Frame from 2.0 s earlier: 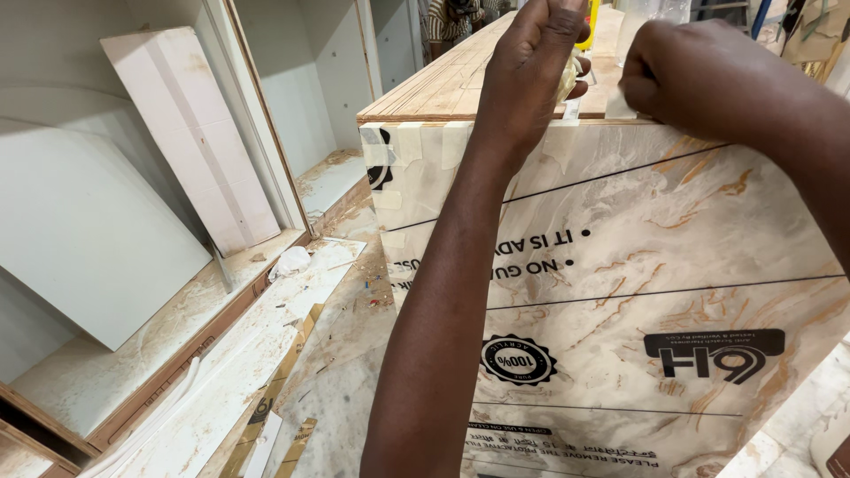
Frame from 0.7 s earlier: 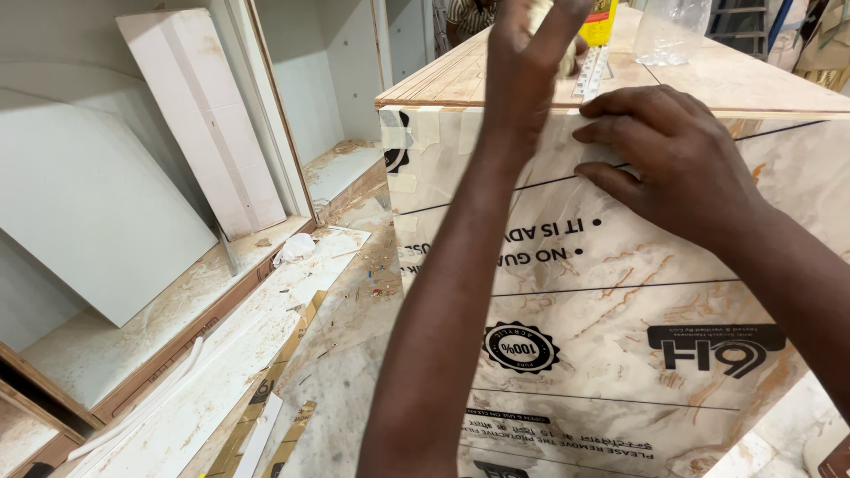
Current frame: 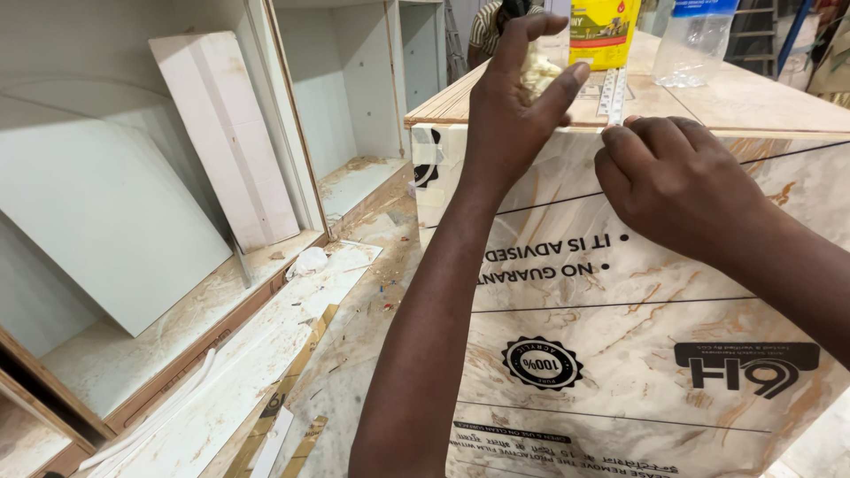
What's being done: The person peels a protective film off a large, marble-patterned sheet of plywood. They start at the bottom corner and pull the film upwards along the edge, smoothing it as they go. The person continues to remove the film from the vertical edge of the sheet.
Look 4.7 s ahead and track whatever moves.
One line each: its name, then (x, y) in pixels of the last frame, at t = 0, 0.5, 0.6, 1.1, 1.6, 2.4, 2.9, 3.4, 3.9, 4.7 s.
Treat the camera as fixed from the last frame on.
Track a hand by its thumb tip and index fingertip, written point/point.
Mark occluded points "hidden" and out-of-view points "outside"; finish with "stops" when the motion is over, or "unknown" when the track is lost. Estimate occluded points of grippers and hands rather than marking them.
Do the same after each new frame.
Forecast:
crumpled masking tape ball: (537, 73) (539, 59) (538, 59) (539, 64) (541, 69) (530, 59) (527, 61) stops
left hand: (585, 71)/(561, 29) (568, 73)/(526, 7) (568, 74)/(538, 15) (564, 63)/(573, 48) (557, 60)/(563, 34) (503, 35)/(521, 30) (494, 35)/(512, 16) (493, 35)/(516, 19) (494, 35)/(522, 31) (489, 32)/(522, 28)
right hand: (622, 164)/(624, 154) (620, 161)/(624, 152) (618, 142)/(629, 132) (632, 73)/(648, 79) (558, 39)/(570, 38) (538, 159)/(544, 155) (532, 146)/(540, 141) (532, 146)/(540, 141) (531, 158)/(550, 142) (533, 149)/(547, 140)

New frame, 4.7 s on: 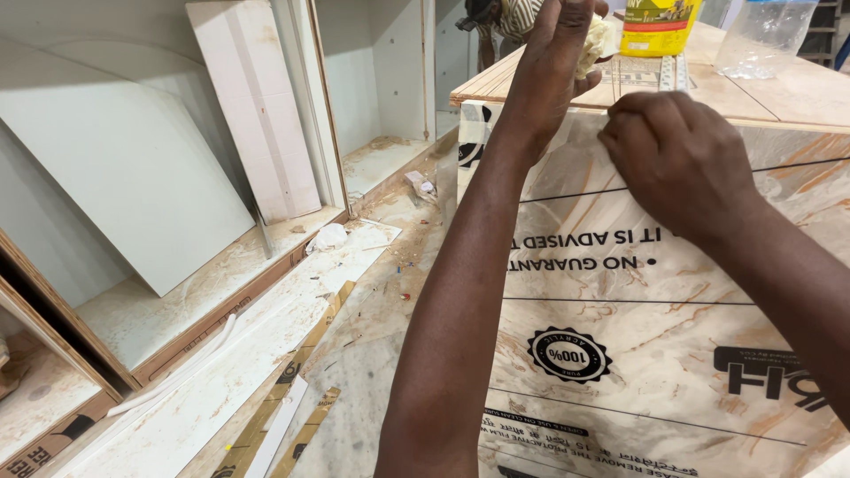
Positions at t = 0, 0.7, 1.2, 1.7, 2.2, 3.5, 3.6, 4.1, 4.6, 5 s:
crumpled masking tape ball: (598, 42) (598, 51) (609, 70) (560, 51) (554, 69) (555, 84) (556, 83) (555, 84) (545, 87) (542, 61)
masking tape strip: hidden (622, 102) (608, 19) hidden hidden hidden hidden hidden hidden hidden
masking tape strip: hidden hidden hidden hidden hidden (565, 136) (564, 131) (571, 116) (577, 103) (584, 103)
left hand: (569, 6)/(598, 7) (581, 7)/(610, 32) (615, 22)/(628, 5) (562, 26)/(555, 11) (552, 22)/(551, 21) (558, 32)/(564, 42) (559, 34)/(564, 40) (557, 35)/(562, 35) (552, 32)/(559, 44) (559, 62)/(551, 27)
right hand: (601, 137)/(618, 127) (634, 88)/(643, 86) (629, 9)/(626, 29) (557, 151)/(566, 120) (562, 148)/(573, 146) (566, 152)/(583, 133) (558, 157)/(577, 141) (551, 155)/(572, 144) (588, 72)/(604, 76) (591, 78)/(611, 68)

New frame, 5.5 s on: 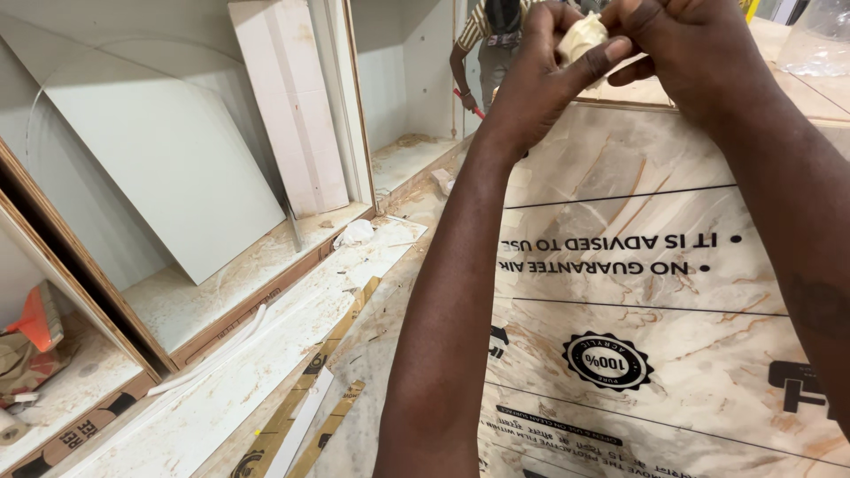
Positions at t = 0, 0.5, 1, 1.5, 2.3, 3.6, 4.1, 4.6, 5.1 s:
crumpled masking tape ball: (583, 41) (560, 26) (592, 51) (591, 52) (589, 39) (566, 40) (544, 121) (641, 69) (610, 82)
left hand: (619, 51)/(587, 15) (583, 9)/outside (587, 11)/outside (585, 12)/outside (572, 4)/outside (574, 14)/outside (532, 91)/(519, 71) (555, 145)/(538, 117) (511, 136)/(500, 131)
right hand: (623, 1)/(610, 17) (555, 139)/(575, 122) (551, 138)/(566, 114) (550, 145)/(560, 143) (566, 145)/(591, 108) (594, 5)/(588, 23) (558, 162)/(567, 93) (634, 94)/(653, 41) (609, 105)/(616, 51)

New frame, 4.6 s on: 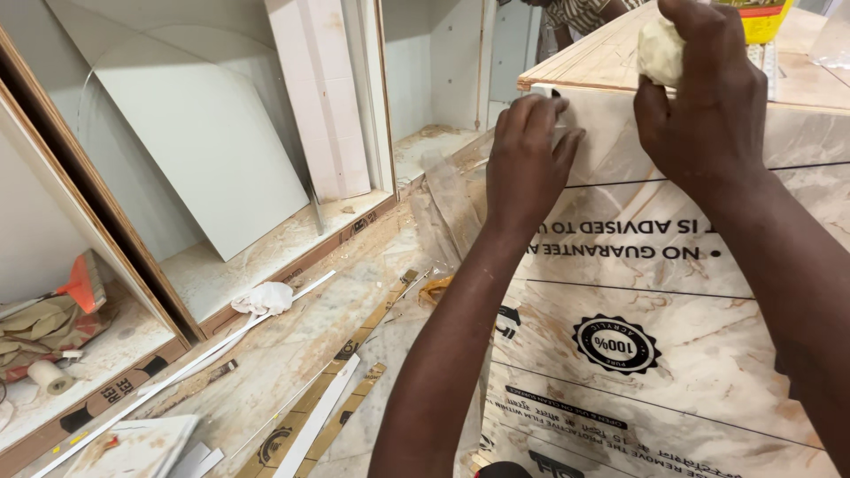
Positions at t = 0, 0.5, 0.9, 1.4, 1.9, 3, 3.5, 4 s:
crumpled masking tape ball: (660, 53) (630, 65) (633, 70) (631, 74) (633, 79) hidden (625, 96) (623, 79)
masking tape strip: hidden hidden (489, 111) (502, 97) (457, 69) (589, 99) (605, 92) hidden
masking tape strip: (542, 90) (542, 90) (542, 90) (542, 90) (542, 90) (542, 90) (560, 79) (552, 80)
left hand: (577, 128)/(562, 101) (535, 120)/(525, 114) (463, 117)/(467, 119) (482, 83)/(487, 92) (441, 57)/(451, 51) (529, 126)/(517, 121) (518, 77)/(537, 62) (531, 48)/(540, 45)
right hand: (653, 77)/(672, 27) (629, 88)/(636, 35) (634, 89)/(642, 39) (631, 96)/(638, 44) (621, 98)/(628, 46) (578, 94)/(622, 89) (629, 100)/(632, 88) (589, 70)/(628, 77)

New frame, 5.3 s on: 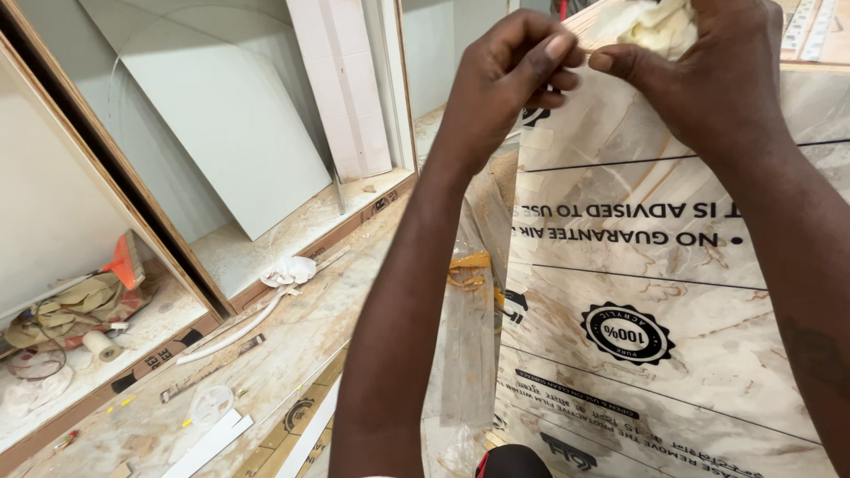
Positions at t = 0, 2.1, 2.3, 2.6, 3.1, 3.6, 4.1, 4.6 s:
crumpled masking tape ball: (647, 27) hidden hidden (628, 38) (641, 34) (635, 62) (627, 73) (604, 93)
masking tape strip: hidden hidden hidden hidden hidden (516, 103) (532, 112) (516, 107)
left hand: (560, 55)/(560, 58) (545, 113)/(562, 92) (538, 106)/(558, 95) (526, 113)/(541, 98) (529, 112)/(533, 104) (508, 105)/(516, 101) (521, 112)/(525, 116) (510, 103)/(506, 100)

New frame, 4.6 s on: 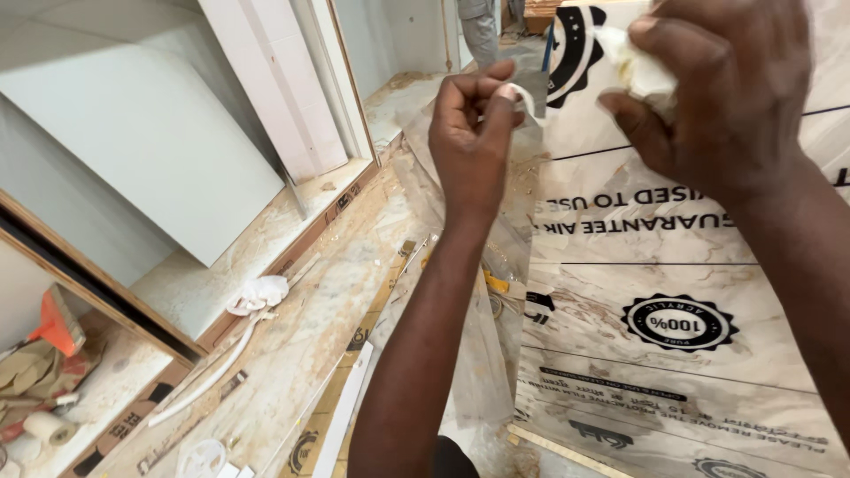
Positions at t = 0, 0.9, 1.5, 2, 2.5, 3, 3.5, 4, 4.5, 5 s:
crumpled masking tape ball: (645, 69) (423, 284) (438, 245) (455, 242) (452, 247) (455, 247) (450, 246) (495, 225) (467, 219) (453, 231)
masking tape strip: hidden (416, 211) (416, 211) (416, 211) (425, 228) (427, 228) (444, 220) (440, 224) (444, 218) (432, 234)
left hand: (506, 93)/(500, 90) (414, 282)/(432, 261) (455, 231)/(441, 198) (476, 231)/(471, 192) (473, 234)/(469, 204) (474, 235)/(472, 209) (471, 232)/(473, 215) (522, 218)/(500, 204) (485, 203)/(481, 204) (445, 207)/(455, 204)
right hand: (616, 107)/(651, 49) (420, 338)/(432, 271) (509, 200)/(509, 192) (514, 204)/(513, 208) (513, 207)/(518, 209) (515, 206)/(519, 212) (529, 194)/(537, 203) (582, 191)/(585, 199) (566, 211)/(566, 210) (551, 221)/(554, 224)

